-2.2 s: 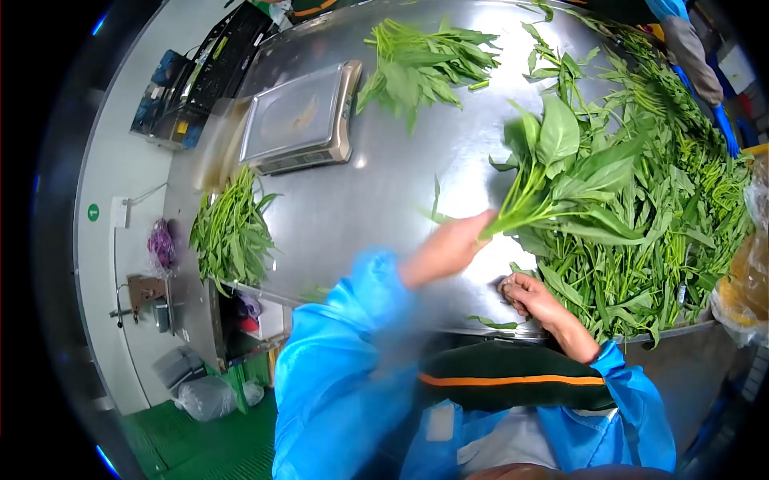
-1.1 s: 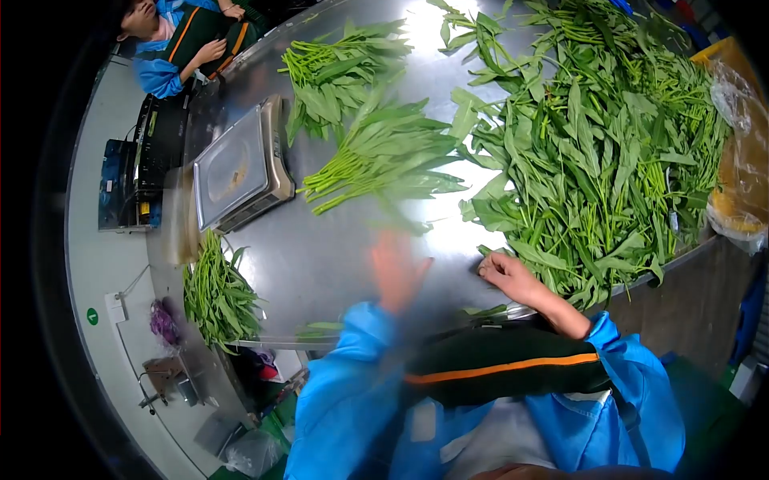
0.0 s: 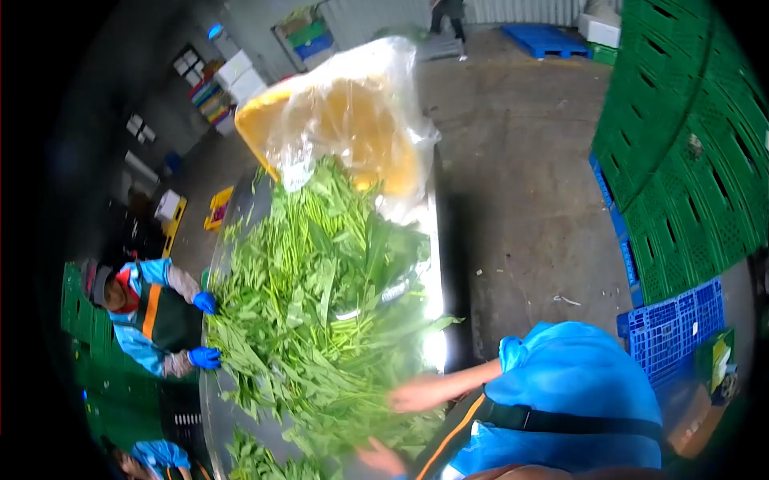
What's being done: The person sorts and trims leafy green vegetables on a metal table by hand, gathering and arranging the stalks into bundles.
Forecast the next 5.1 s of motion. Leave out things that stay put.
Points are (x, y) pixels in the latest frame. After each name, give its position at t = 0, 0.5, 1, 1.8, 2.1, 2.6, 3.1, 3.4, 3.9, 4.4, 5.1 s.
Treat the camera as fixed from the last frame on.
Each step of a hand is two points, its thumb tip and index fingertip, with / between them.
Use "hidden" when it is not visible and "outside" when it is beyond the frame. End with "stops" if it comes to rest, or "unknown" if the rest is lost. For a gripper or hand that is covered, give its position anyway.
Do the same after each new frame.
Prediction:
curved knife: (377, 299) (370, 302) hidden hidden hidden (315, 343) (491, 161) (548, 103) hidden hidden hidden
armful of cut stems and leaf scraps: (367, 384) (367, 384) (378, 390) (368, 386) (343, 387) (272, 355) (410, 160) (510, 113) (494, 71) (413, 109) (392, 165)
left hand: (372, 436)/(355, 442) (373, 439)/(355, 445) (343, 427)/(337, 431) (342, 415)/(322, 422) (334, 403)/(324, 406) (285, 363)/(286, 351) (476, 137)/(460, 138) (534, 83)/(517, 79) (489, 44)/(472, 43) (415, 69)/(404, 76) (399, 85)/(393, 90)
right hand: (395, 408)/(397, 402) (391, 302)/(387, 293) (383, 332)/(374, 327) (368, 367)/(370, 351) (349, 393)/(346, 379) (301, 354)/(300, 337) (492, 134)/(477, 132) (536, 107)/(538, 113) (509, 65)/(507, 67) (426, 80)/(424, 84) (418, 154)/(420, 155)

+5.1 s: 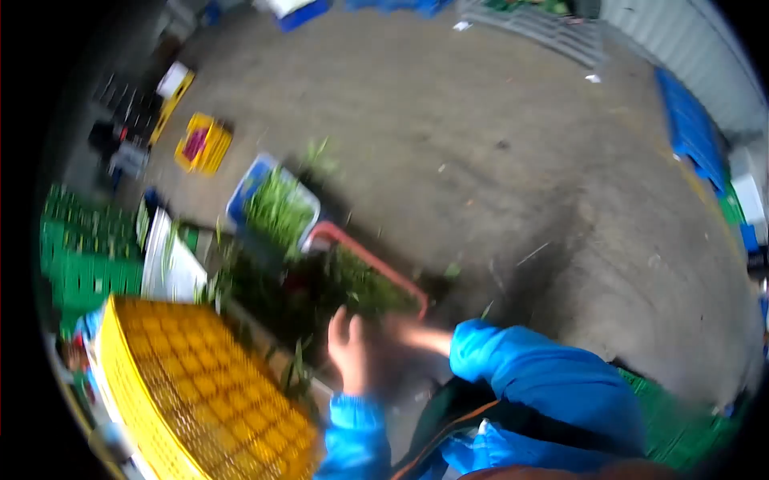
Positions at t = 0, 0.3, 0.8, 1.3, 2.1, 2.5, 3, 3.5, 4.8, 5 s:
curved knife: hidden hidden hidden hidden outside outside outside outside (233, 465) (234, 466)
left hand: (357, 318)/(345, 306) (315, 319)/(309, 306) (336, 360)/(357, 360) (404, 462)/(405, 471) outside outside outside outside (231, 478)/(225, 470) outside
right hand: (381, 325)/(384, 322) (375, 336)/(385, 316) (381, 340)/(384, 335) (419, 379)/(423, 371) outside outside outside outside (239, 478)/(247, 471) outside/(250, 469)

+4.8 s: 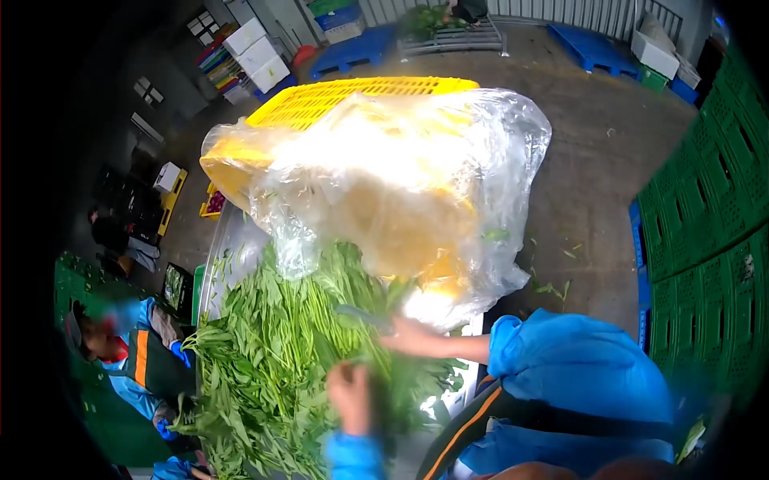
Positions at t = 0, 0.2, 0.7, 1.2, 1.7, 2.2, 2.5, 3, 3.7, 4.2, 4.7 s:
curved knife: (368, 318) (369, 324) (423, 335) (416, 336) (401, 330) (383, 387) (405, 379) (356, 286) (359, 274) (354, 276) (353, 268)
handful of leafy stalks: (390, 360) (390, 360) (372, 374) (365, 359) (386, 365) (409, 392) (372, 408) (322, 278) hidden hidden hidden
left hand: (361, 368)/(350, 363) (405, 375)/(379, 370) (392, 381)/(383, 379) (398, 380)/(381, 375) (393, 380)/(399, 374) (433, 414)/(407, 398) (451, 447)/(428, 429) (345, 448)/(319, 438) (322, 329)/(302, 331) (323, 324)/(318, 332) (323, 302)/(308, 309)
right hand: (379, 341)/(389, 331) (387, 348)/(392, 325) (424, 362)/(431, 345) (421, 360)/(422, 353) (411, 356)/(413, 351) (399, 413)/(408, 403) (423, 407)/(419, 398) (360, 315)/(366, 302) (358, 301)/(370, 297) (352, 299)/(361, 307) (350, 286)/(346, 290)

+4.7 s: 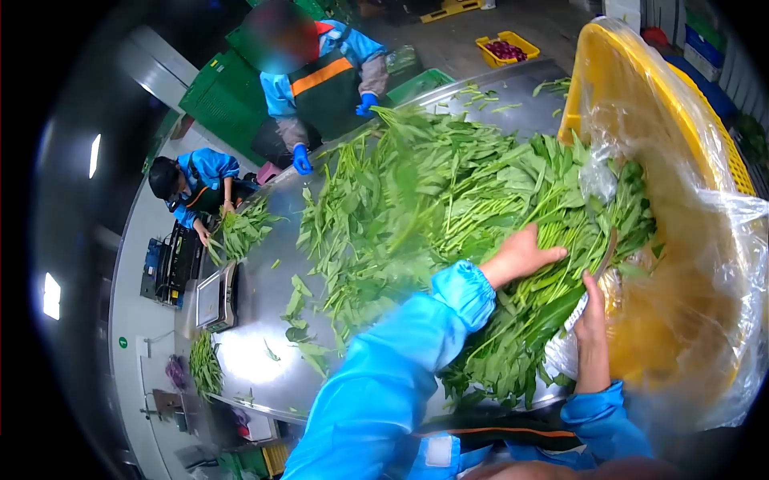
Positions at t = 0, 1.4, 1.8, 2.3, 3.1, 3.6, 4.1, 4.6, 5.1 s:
curved knife: (603, 264) hidden hidden (358, 443) (243, 334) (322, 295) (346, 360) (335, 376) (345, 378)
large bunch of long leafy stalks: (565, 252) (603, 282) (578, 330) (336, 384) (255, 349) (306, 346) (326, 332) (318, 338) (333, 336)
left hand: (561, 254)/(536, 234) (544, 337)/(570, 306) (531, 378)/(541, 352) (318, 441)/(327, 408) (284, 376)/(282, 357) (340, 396)/(349, 386) (328, 328)/(316, 291) (328, 368)/(315, 348) (339, 340)/(338, 302)
right hand: (586, 271)/(575, 265) (612, 305)/(599, 299) (575, 367)/(566, 343) (332, 444)/(336, 422) (261, 356)/(274, 340) (329, 310)/(346, 292) (362, 373)/(369, 366) (345, 390)/(359, 380) (352, 394)/(365, 383)

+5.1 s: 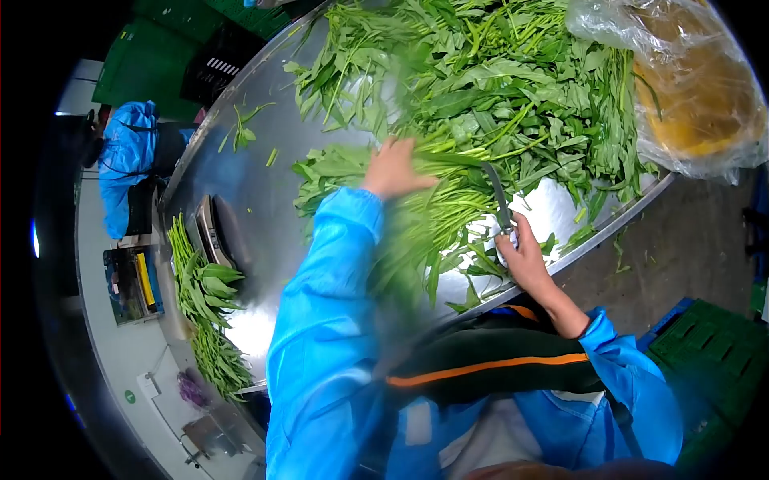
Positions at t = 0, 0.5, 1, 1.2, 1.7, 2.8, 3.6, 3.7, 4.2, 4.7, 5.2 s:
curved knife: (501, 204) (483, 213) (442, 186) hidden hidden (573, 198) stops
large bunch of long leafy stalks: (402, 198) (390, 217) (370, 212) (368, 217) (369, 216) (353, 235) (359, 216) stops
loose clump of leafy stalks: hidden hidden hidden hidden hidden hidden hidden hidden (401, 171) (419, 159) (444, 132)
left hand: (432, 184)/(410, 137) (445, 245)/(423, 187) (427, 220)/(395, 181) (428, 218)/(394, 181) (429, 220)/(397, 181) (358, 265)/(369, 251) (330, 274)/(311, 269) (337, 277)/(323, 269) (372, 278)/(372, 268) (395, 271)/(384, 258) (375, 279)/(362, 266)
right hand: (499, 237)/(503, 217) (494, 239)/(497, 223) (450, 207)/(464, 205) (441, 195)/(447, 192) (518, 280)/(528, 274) (382, 238)/(375, 208) (494, 122)/(511, 95) (467, 150)/(476, 130) (430, 223)/(435, 212) (409, 236)/(416, 190) (489, 154)/(481, 134)

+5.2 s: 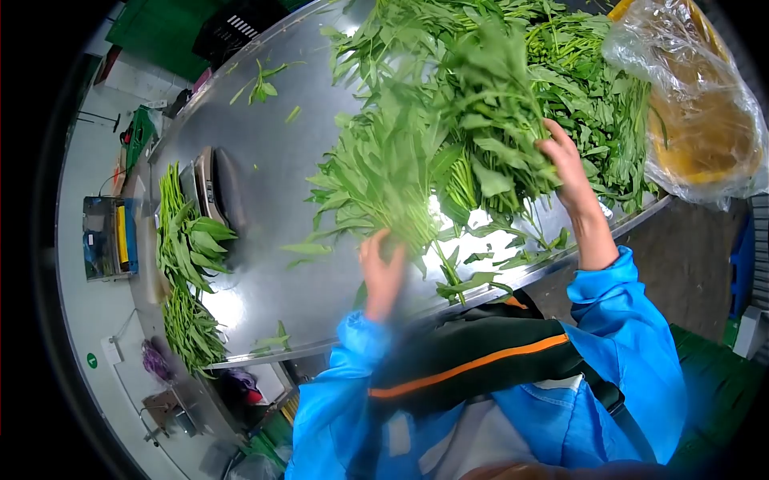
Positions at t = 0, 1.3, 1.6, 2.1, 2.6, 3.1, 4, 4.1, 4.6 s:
loose clump of leafy stalks: (499, 114) (525, 115) (525, 115) (525, 115) (525, 115) (525, 115) (525, 115) (523, 116) (542, 119)
single leafy stalk: hidden (524, 151) (489, 175) (469, 180) (509, 166) (503, 189) (472, 200) (488, 195) (494, 185)
left hand: (400, 248)/(387, 233) (507, 214)/(509, 209) (523, 203)/(525, 208) (489, 197)/(498, 204) (494, 227)/(494, 218) (507, 216)/(510, 213) (464, 221)/(464, 216) (480, 220)/(479, 216) (484, 205)/(486, 204)
right hand: (542, 140)/(533, 122) (549, 187)/(558, 184) (532, 216)/(537, 206) (521, 238)/(522, 225) (548, 216)/(543, 221) (527, 247)/(533, 247) (548, 189)/(561, 182) (540, 187)/(551, 183) (573, 177)/(565, 175)

